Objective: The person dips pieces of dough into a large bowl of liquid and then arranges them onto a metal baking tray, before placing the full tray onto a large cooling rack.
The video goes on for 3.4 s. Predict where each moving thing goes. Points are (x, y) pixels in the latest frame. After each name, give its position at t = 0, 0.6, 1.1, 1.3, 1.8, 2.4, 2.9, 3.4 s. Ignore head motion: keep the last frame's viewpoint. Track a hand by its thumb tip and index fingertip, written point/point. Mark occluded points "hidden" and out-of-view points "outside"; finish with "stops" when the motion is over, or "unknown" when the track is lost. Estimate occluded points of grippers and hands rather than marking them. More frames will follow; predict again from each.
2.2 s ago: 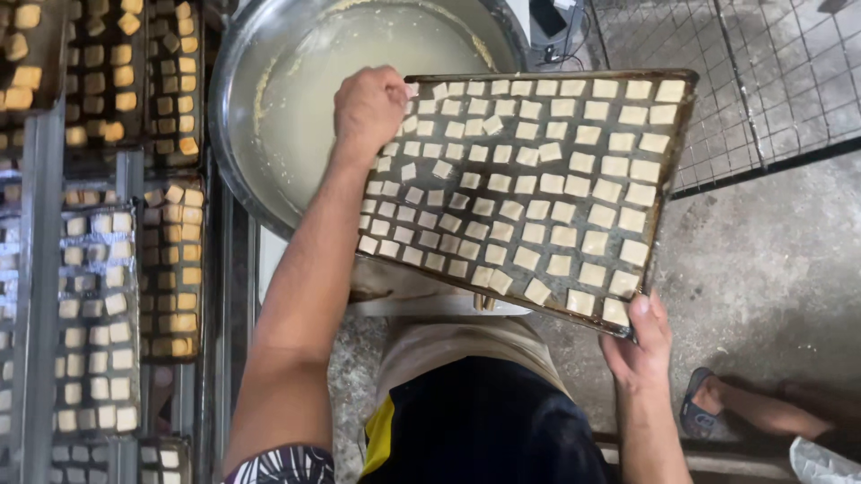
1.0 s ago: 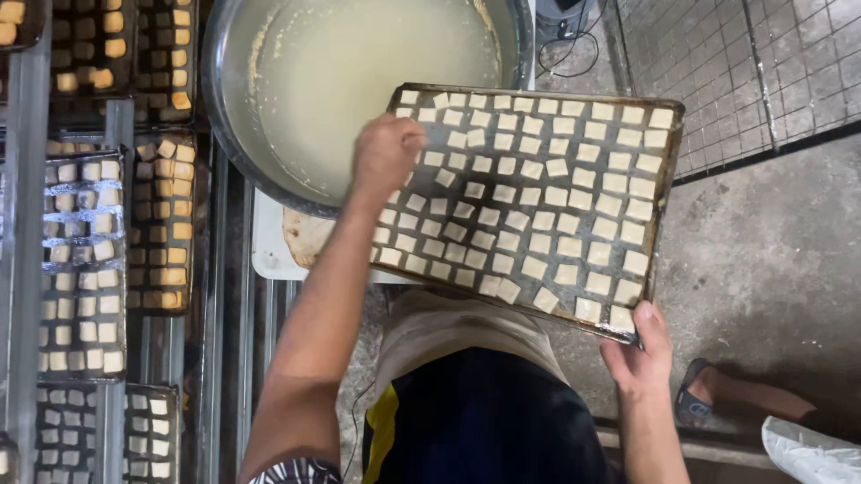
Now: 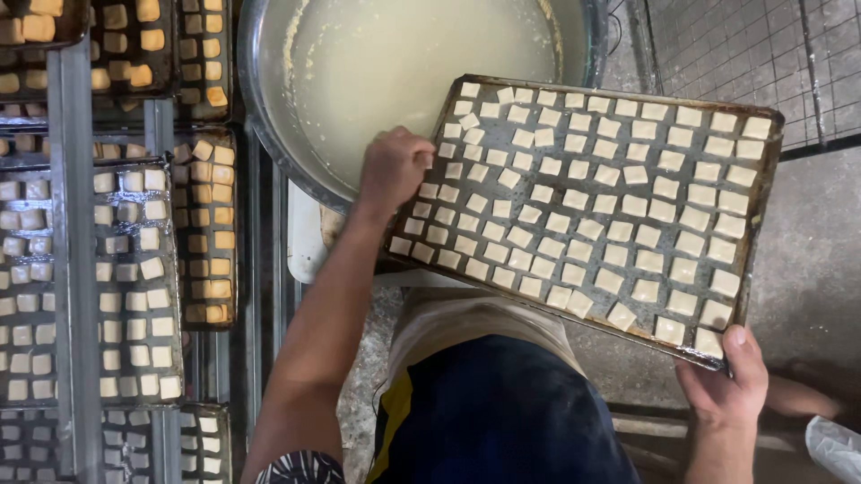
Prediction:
dark-rimmed baking tray of dough squares: (587, 215) (598, 214) (605, 219) (606, 222) (598, 224) (608, 233) (620, 228) (602, 200)
left hand: (431, 154)/(436, 156) (509, 182)/(509, 174) (482, 137)/(483, 152) (501, 130)/(508, 153) (480, 126)/(484, 144) (515, 100)/(524, 108) (477, 155)/(487, 169) (639, 176)/(628, 180)
right hand: (733, 330)/(704, 289) (733, 328)/(706, 296) (729, 335)/(710, 314) (726, 338)/(707, 304) (731, 339)/(716, 306) (736, 358)/(719, 329) (753, 361)/(734, 309) (744, 321)/(714, 281)

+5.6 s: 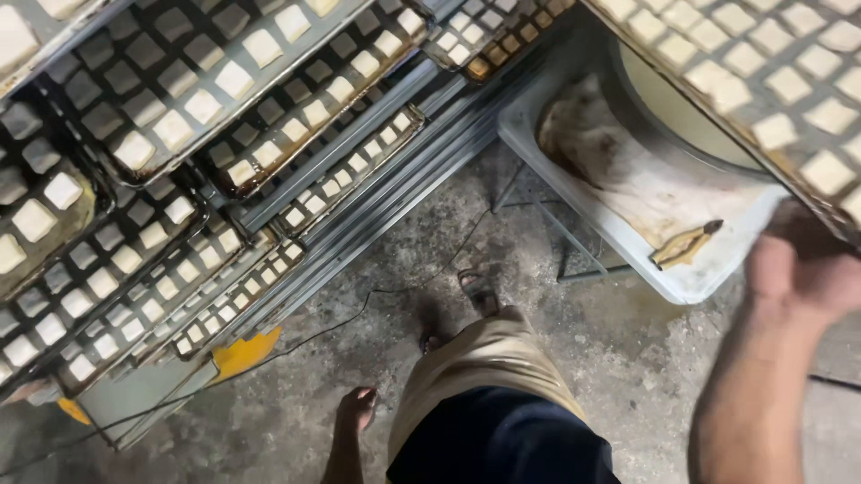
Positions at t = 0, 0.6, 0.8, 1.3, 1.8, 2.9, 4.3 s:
dark-rimmed baking tray of dough squares: (760, 81) outside outside outside stops
dark baking tray of dough squares: (352, 168) (352, 168) (352, 168) (352, 168) (388, 149) (636, 206) outside
left hand: (377, 389)/(376, 390) (394, 400)/(398, 398) (420, 411)/(420, 406) (415, 405)/(416, 399) (372, 483)/(371, 480) (386, 350)/(383, 352) outside
right hand: outside outside outside (453, 133)/(452, 145) (348, 211)/(361, 187) (691, 344)/(685, 324) (850, 274)/(847, 270)

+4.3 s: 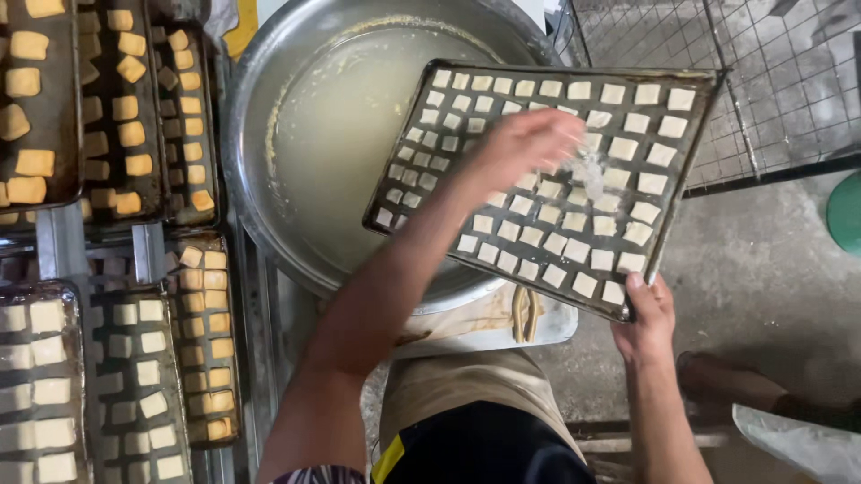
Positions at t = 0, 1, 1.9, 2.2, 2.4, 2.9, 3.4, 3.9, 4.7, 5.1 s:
dark baking tray of dough squares: (541, 177) (553, 178) (550, 160) (554, 164) (569, 161) (575, 183) (577, 192) (564, 197) (561, 197) (572, 203)
left hand: (544, 131)/(555, 134) (585, 174)/(602, 162) (569, 208)/(583, 224) (376, 197)/(380, 203) (424, 210)/(422, 205) (578, 279)/(575, 270) (573, 265)/(572, 261) (548, 251)/(546, 254) (524, 244)/(523, 242) (465, 226)/(470, 226)
right hand: (633, 270)/(628, 259) (629, 261)/(622, 250) (624, 239)/(615, 229) (629, 248)/(623, 235) (643, 251)/(636, 241) (640, 266)/(632, 259) (642, 281)/(634, 273) (641, 282)/(633, 274) (645, 279)/(635, 268) (654, 283)/(643, 271)

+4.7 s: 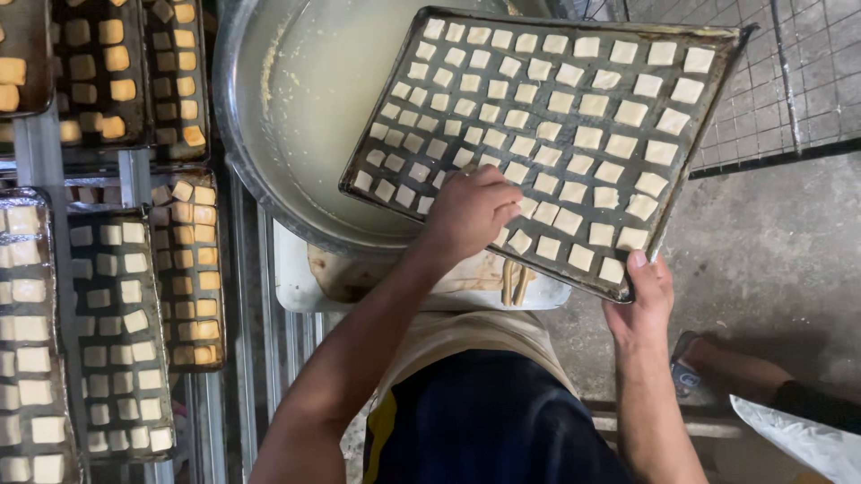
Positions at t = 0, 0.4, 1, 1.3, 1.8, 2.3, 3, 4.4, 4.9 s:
dark baking tray of dough squares: (535, 141) (542, 146) (571, 166) (590, 162) (517, 144) (536, 159) (537, 163) (561, 158) (543, 152)
left hand: (517, 205)/(516, 203) (458, 183)/(463, 183) (344, 150)/(344, 159) (360, 109)/(372, 115) (618, 12)/(633, 12) (364, 139)/(363, 141) (462, 4)/(474, 1) (618, 137)/(614, 137) (636, 198)/(641, 200)
right hand: (635, 245)/(627, 234) (642, 249)/(634, 237) (672, 271)/(664, 257) (690, 281)/(682, 269) (617, 249)/(611, 231) (638, 270)/(630, 247) (634, 269)/(625, 247) (669, 235)/(651, 226) (654, 215)/(636, 211)

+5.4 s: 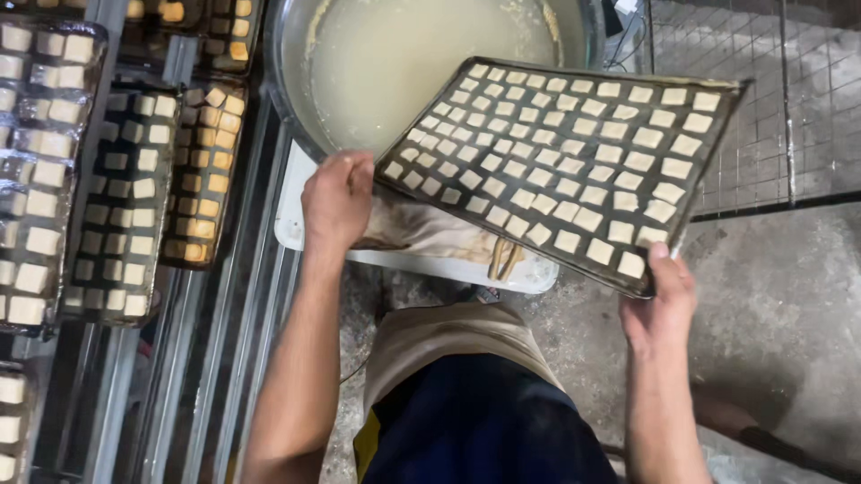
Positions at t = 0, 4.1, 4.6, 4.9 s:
left hand: (369, 165)/(369, 160) (360, 389)/(358, 389) (358, 435)/(362, 428) (333, 435)/(344, 439)

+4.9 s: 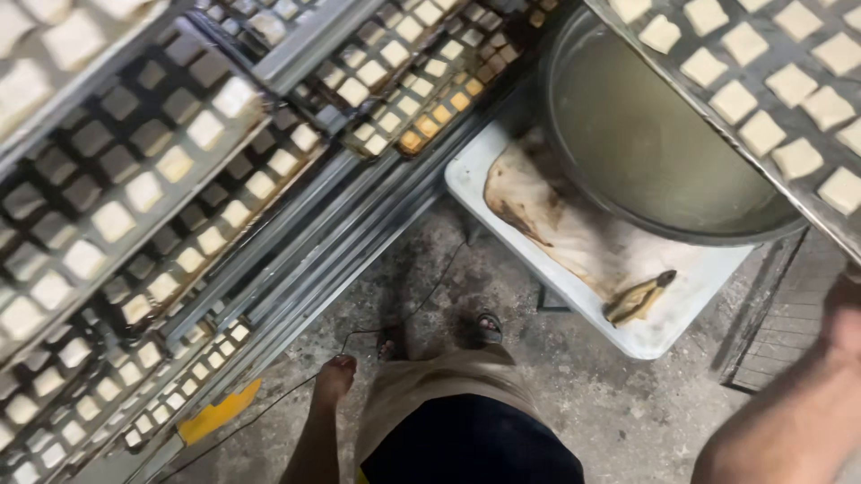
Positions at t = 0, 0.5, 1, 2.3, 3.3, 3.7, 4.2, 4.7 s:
light silver baking tray of dough squares: (121, 195) (121, 195) (121, 195) (244, 158) (761, 209) (772, 263) (752, 274) (703, 264)
left hand: (351, 361)/(355, 372) (309, 414)/(314, 416) (310, 412)/(318, 412) (319, 407)/(325, 407) (442, 271)/(446, 275) (577, 107)/(582, 104) (666, 180)/(679, 170) (613, 133)/(614, 137)

